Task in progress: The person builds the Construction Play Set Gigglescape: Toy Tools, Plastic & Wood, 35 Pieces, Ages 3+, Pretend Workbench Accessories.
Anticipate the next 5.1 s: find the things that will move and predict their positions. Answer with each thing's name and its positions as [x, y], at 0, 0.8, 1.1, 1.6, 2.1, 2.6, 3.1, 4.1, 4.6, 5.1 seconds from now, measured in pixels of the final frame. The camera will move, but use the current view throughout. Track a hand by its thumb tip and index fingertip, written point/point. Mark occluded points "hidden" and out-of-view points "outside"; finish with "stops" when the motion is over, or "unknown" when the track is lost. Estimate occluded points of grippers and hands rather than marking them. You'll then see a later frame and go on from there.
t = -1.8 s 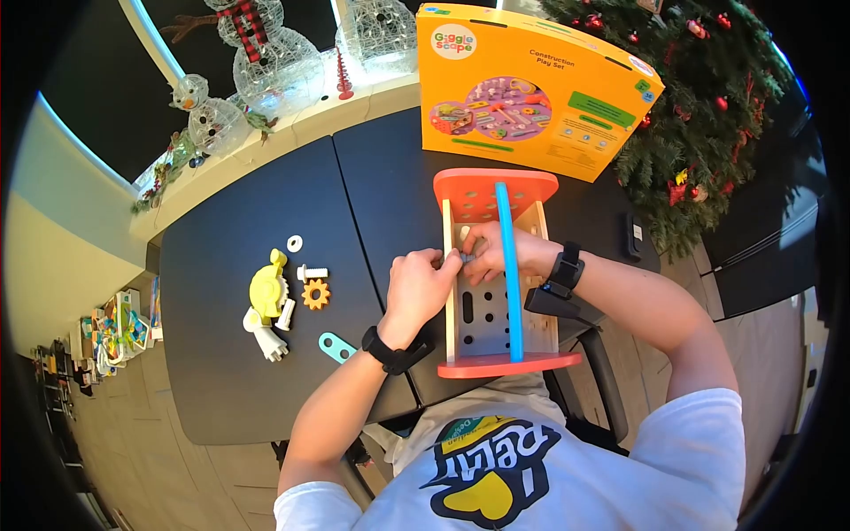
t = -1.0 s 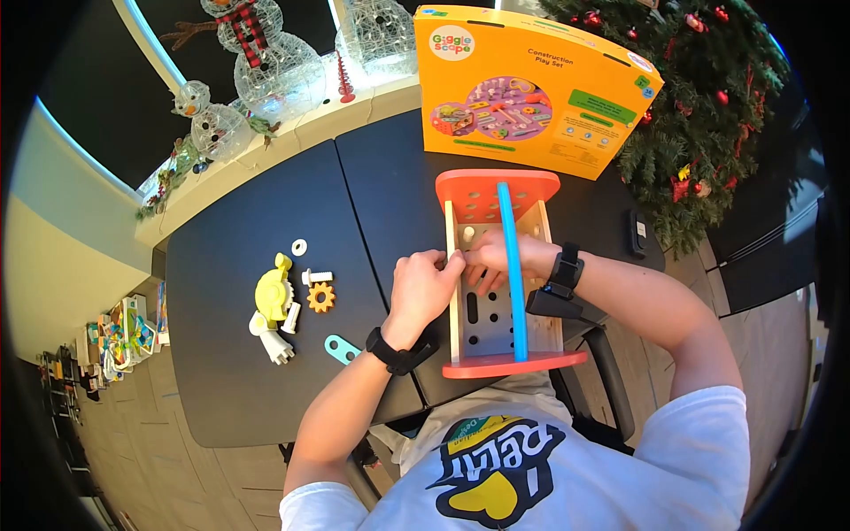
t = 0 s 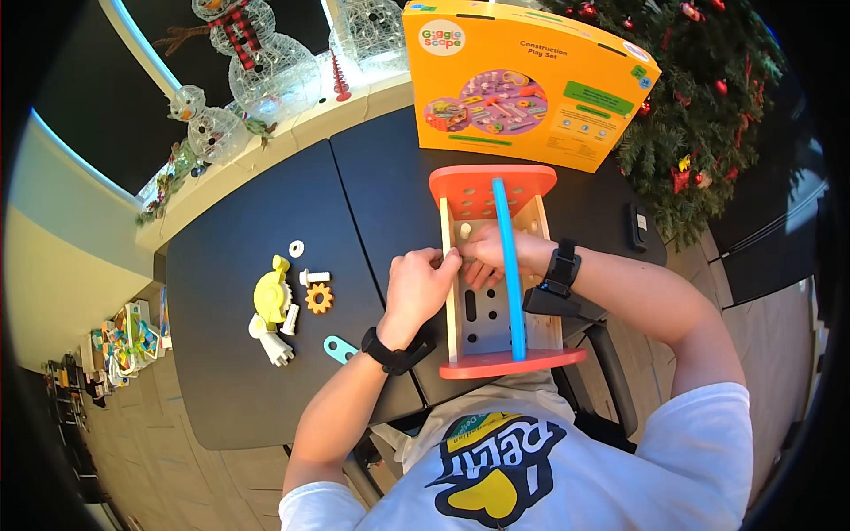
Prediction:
wooden toy toolbox with red ends: [501, 275] [499, 268] [478, 267] [469, 266] [460, 283] [419, 211] [420, 205] [426, 227] stops
gray toy bolt: hidden [466, 251] [459, 245] [453, 239] [454, 249] [415, 149] [458, 199] [470, 257] stops
left hand: [453, 250]/[439, 262] [455, 243]/[443, 253] [447, 237]/[440, 241] [347, 247]/[353, 276] [339, 292]/[380, 309] [323, 271]/[309, 224] [369, 310]/[337, 243] [298, 339]/[282, 329] [285, 337]/[272, 327] [286, 328]/[272, 317]
right hand: [455, 250]/[462, 265] [472, 252]/[479, 256] [503, 268]/[504, 263] [507, 160]/[501, 165] [520, 163]/[511, 217] [533, 144]/[498, 145] [519, 232]/[509, 172] [510, 268]/[498, 254] [330, 341]/[310, 308] [317, 310]/[324, 302]

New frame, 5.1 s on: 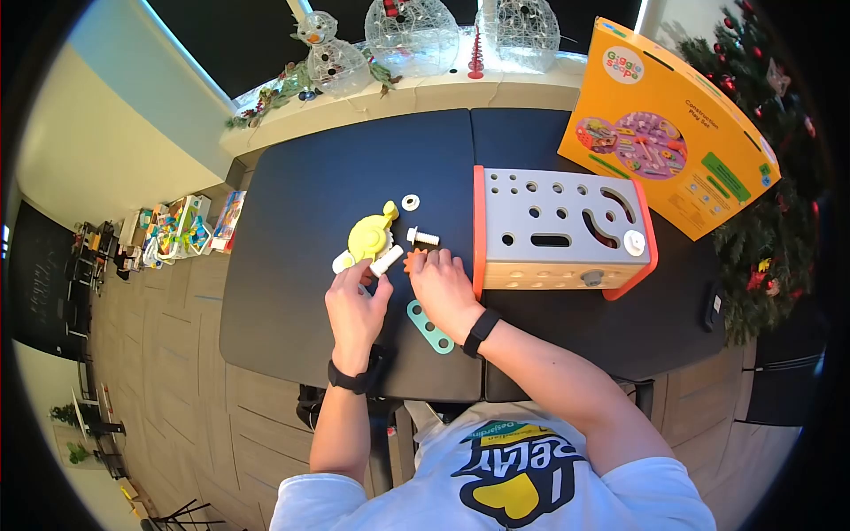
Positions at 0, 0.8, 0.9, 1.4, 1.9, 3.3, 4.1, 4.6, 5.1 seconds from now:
wooden toy toolbox with red ends: [562, 232] [562, 232] [562, 232] [562, 232] [566, 229] [559, 231] [550, 225] stops
white toy bolt: [385, 260] [424, 305] [440, 311] [515, 309] [551, 295] [562, 286] stops
orange toy gear: [413, 262] [439, 292] [451, 298] [513, 322] [545, 308] [558, 273] stops
yellow toy circular saw: [369, 239] [369, 239] [369, 239] [369, 239] [369, 239] [369, 244] [392, 151] [514, 156] [511, 169]
left hand: [382, 277]/[370, 261] [429, 320]/[420, 288] [440, 323]/[435, 295] [504, 336]/[504, 310] [536, 320]/[559, 253] [367, 272]/[337, 257] [409, 153]/[397, 110] [507, 167]/[509, 112] [506, 168]/[503, 121]
right hand: [416, 271]/[426, 265] [444, 311]/[435, 285] [455, 315]/[447, 290] [512, 338]/[512, 308] [545, 315]/[546, 297] [620, 272]/[636, 225] [613, 263]/[619, 215] [611, 256]/[617, 210] [609, 255]/[616, 209]

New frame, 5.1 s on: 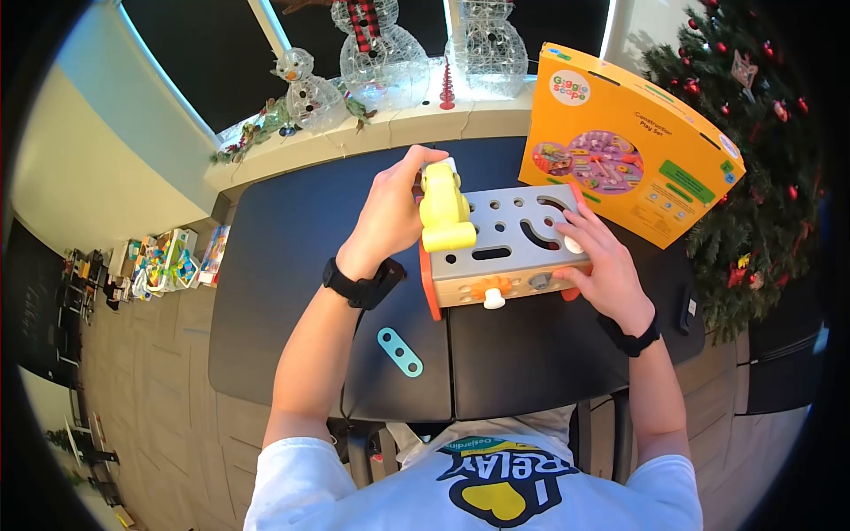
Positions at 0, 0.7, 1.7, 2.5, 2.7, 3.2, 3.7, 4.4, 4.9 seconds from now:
wooden toy toolbox with red ends: [505, 247] [513, 250] [510, 256] [525, 245] [520, 235] [503, 241] [503, 256] stops
gray toy bolt: [539, 281] [539, 281] hidden [566, 269] [559, 232] [531, 202] [522, 210] stops
white toy bolt: [494, 299] [494, 299] [494, 299] [522, 294] [512, 251] [480, 197] [474, 205] stops
orange toy gear: [491, 288] [491, 288] [491, 288] [518, 286] [507, 247] [482, 209] [475, 215] stops
yellow toy circular saw: [444, 206] [468, 226] [468, 226] [467, 181] [437, 143] [435, 149] [432, 175] stops
white toy bolt: hidden [388, 271] [424, 254] [432, 237] [423, 226] hidden hidden hidden hidden
white toy nut: [378, 236] [378, 236] [378, 236] [378, 236] [378, 236] [378, 236] [378, 236] [381, 220] [450, 256]
left hand: [451, 203]/[445, 159] [380, 269]/[384, 245] [431, 263]/[423, 245] [463, 336]/[449, 275] [457, 319]/[441, 262] [412, 257]/[418, 276] [406, 256]/[398, 277] [382, 227]/[384, 213] [453, 273]/[449, 256]
right hand: [560, 274]/[563, 229] [582, 268]/[575, 227] [581, 268]/[576, 226] [595, 283]/[591, 261] [602, 268]/[598, 239] [601, 251]/[588, 229] [593, 262]/[593, 230] [496, 285]/[487, 248] [464, 264]/[448, 230]

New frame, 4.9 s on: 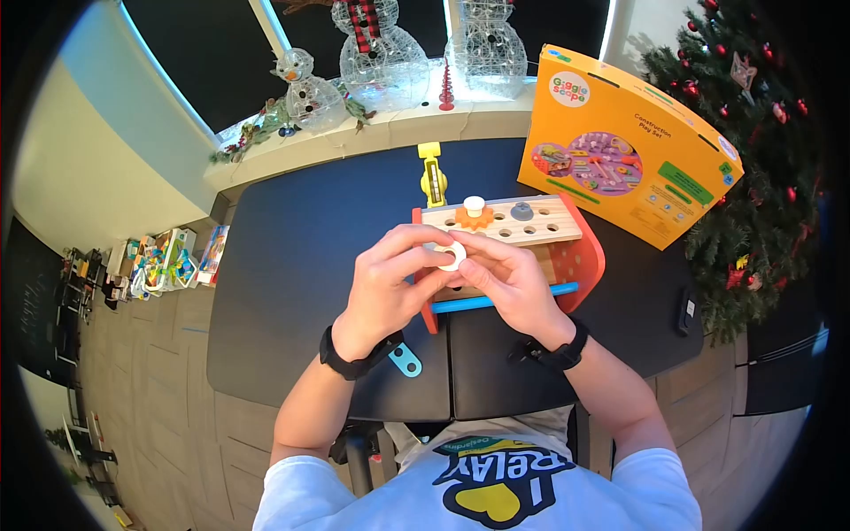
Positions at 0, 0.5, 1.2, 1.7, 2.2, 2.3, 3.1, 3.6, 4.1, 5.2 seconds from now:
left hand: [453, 273]/[449, 257] [458, 283]/[461, 265] [412, 249]/[411, 261] [409, 242]/[413, 264] unknown
right hand: [465, 264]/[449, 231] [467, 274]/[455, 243] [461, 268]/[460, 256] [451, 264]/[450, 252] [455, 265]/[452, 257] [455, 266]/[451, 258] [453, 266]/[449, 256] [451, 265]/[446, 255] [457, 270]/[451, 263] [453, 267]/[451, 260]

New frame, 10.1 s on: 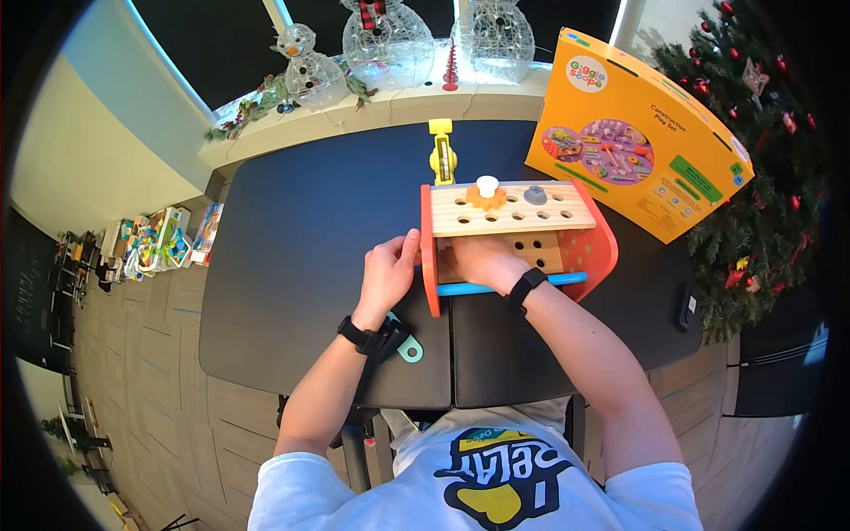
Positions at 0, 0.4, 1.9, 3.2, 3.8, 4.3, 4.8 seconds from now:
wooden toy toolbox with red ends: [513, 240] [513, 240] [513, 241] [505, 218] [500, 227] [495, 233] [500, 234]
gray toy bolt: [534, 195] [534, 195] [534, 195] [533, 186] [535, 254] [529, 271] [529, 271]
white toy bolt: [487, 186] [487, 186] [487, 186] [478, 179] [487, 271] [479, 289] [479, 289]
orange toy gear: [486, 196] [486, 196] [486, 196] [477, 188] [483, 263] [477, 276] [477, 276]
yellow toy circular saw: [442, 153] [442, 153] [442, 153] [432, 111] [427, 156] [421, 192] [421, 192]
teal three-hole strip: [408, 345] [408, 345] [408, 345] [408, 345] [408, 345] [403, 338] [418, 261]
left hand: [416, 230]/[418, 245] [416, 230]/[417, 247] [419, 231]/[419, 250] [409, 201]/[424, 201] [426, 278]/[416, 218] [413, 365]/[387, 308] [431, 293]/[398, 231]
right hand: [455, 254]/[450, 239] [454, 249]/[448, 234] [447, 249]/[447, 247] [600, 194]/[571, 196] [600, 221]/[582, 219] [595, 236]/[580, 206] [592, 245]/[583, 211]

